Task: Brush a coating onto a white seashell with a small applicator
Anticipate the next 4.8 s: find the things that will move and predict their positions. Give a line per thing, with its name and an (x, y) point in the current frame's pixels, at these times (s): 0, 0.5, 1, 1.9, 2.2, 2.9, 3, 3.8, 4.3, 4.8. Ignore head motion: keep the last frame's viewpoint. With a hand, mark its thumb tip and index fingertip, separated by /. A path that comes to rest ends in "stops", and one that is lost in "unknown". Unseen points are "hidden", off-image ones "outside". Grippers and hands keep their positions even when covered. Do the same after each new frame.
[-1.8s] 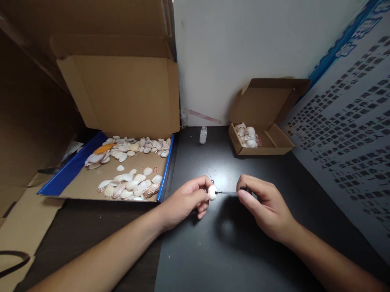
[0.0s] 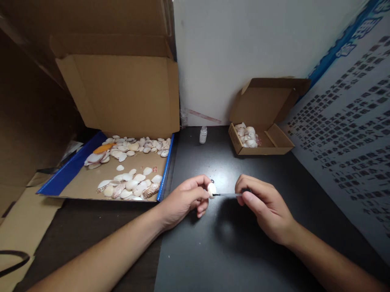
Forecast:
left hand: (213, 196)/(210, 191) (210, 191)/(206, 189) (210, 191)/(207, 188) (212, 196)/(209, 192) (212, 197)/(210, 192) (214, 199)/(210, 193) (215, 199)/(211, 194) stops

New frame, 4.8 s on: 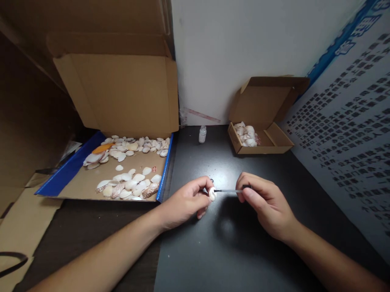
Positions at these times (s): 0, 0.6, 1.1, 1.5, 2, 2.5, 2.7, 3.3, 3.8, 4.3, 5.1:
small white seashell: (212, 194) (212, 194) (212, 194) (212, 194) (212, 194) (212, 194) (212, 194) (212, 190) (212, 189) (214, 185) (213, 184)
left hand: (217, 200)/(211, 197) (216, 200)/(211, 197) (215, 200)/(211, 197) (216, 200)/(212, 195) (216, 200)/(211, 196) (215, 200)/(211, 195) (216, 199)/(211, 196) (215, 195)/(211, 194) (213, 193)/(210, 192) (214, 189)/(211, 187) (213, 189)/(211, 187)
right hand: (238, 187)/(245, 203) (237, 186)/(246, 202) (238, 184)/(247, 201) (235, 190)/(244, 206) (236, 188)/(245, 203) (239, 186)/(246, 204) (235, 190)/(245, 204) (238, 190)/(244, 204) (234, 188)/(240, 202) (242, 180)/(242, 201) (237, 184)/(246, 200)

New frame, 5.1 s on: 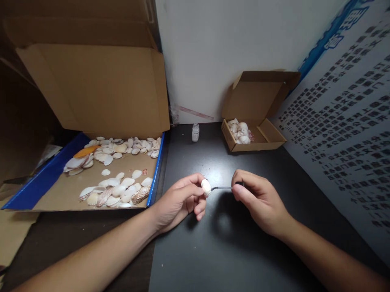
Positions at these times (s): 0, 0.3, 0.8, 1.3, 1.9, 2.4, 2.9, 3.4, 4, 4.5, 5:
small applicator brush with black cap: (229, 187) (229, 192) (230, 193) (230, 193) (228, 197) (228, 195) (231, 189) (230, 192) (230, 188) (228, 193) (229, 190)
left hand: (207, 192)/(204, 190) (207, 190)/(204, 190) (207, 191)/(205, 191) (207, 192)/(204, 191) (208, 193)/(203, 191) (208, 193)/(204, 191) (208, 195)/(205, 192) (208, 196)/(205, 193) (209, 197)/(205, 192) (213, 199)/(208, 194) (216, 200)/(207, 195)
right hand: (232, 186)/(241, 202) (230, 189)/(240, 203) (232, 191)/(241, 205) (231, 192)/(243, 206) (230, 199)/(237, 209) (231, 194)/(240, 205) (233, 187)/(245, 203) (234, 188)/(242, 204) (234, 186)/(242, 203) (233, 190)/(239, 205) (233, 186)/(242, 203)

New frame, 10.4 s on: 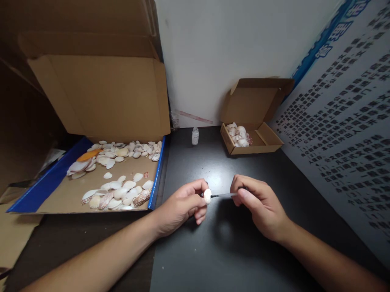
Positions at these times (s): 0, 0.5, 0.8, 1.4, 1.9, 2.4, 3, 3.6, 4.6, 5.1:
left hand: (212, 202)/(207, 199) (210, 203)/(206, 198) (211, 204)/(207, 199) (212, 204)/(207, 199) (209, 202)/(206, 198) (208, 201)/(206, 198) (208, 200)/(206, 197) (207, 194)/(203, 193) (205, 196)/(202, 195) (204, 196)/(203, 195)

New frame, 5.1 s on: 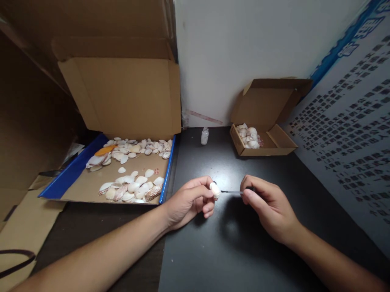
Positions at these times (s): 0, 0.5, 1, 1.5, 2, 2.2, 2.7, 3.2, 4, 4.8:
left hand: (216, 194)/(214, 194) (215, 194)/(213, 192) (214, 193)/(209, 191) (215, 192)/(209, 190) (215, 193)/(210, 190) (215, 194)/(211, 190) (215, 194)/(212, 190) (215, 195)/(212, 190) (222, 200)/(217, 195) (224, 200)/(217, 194)

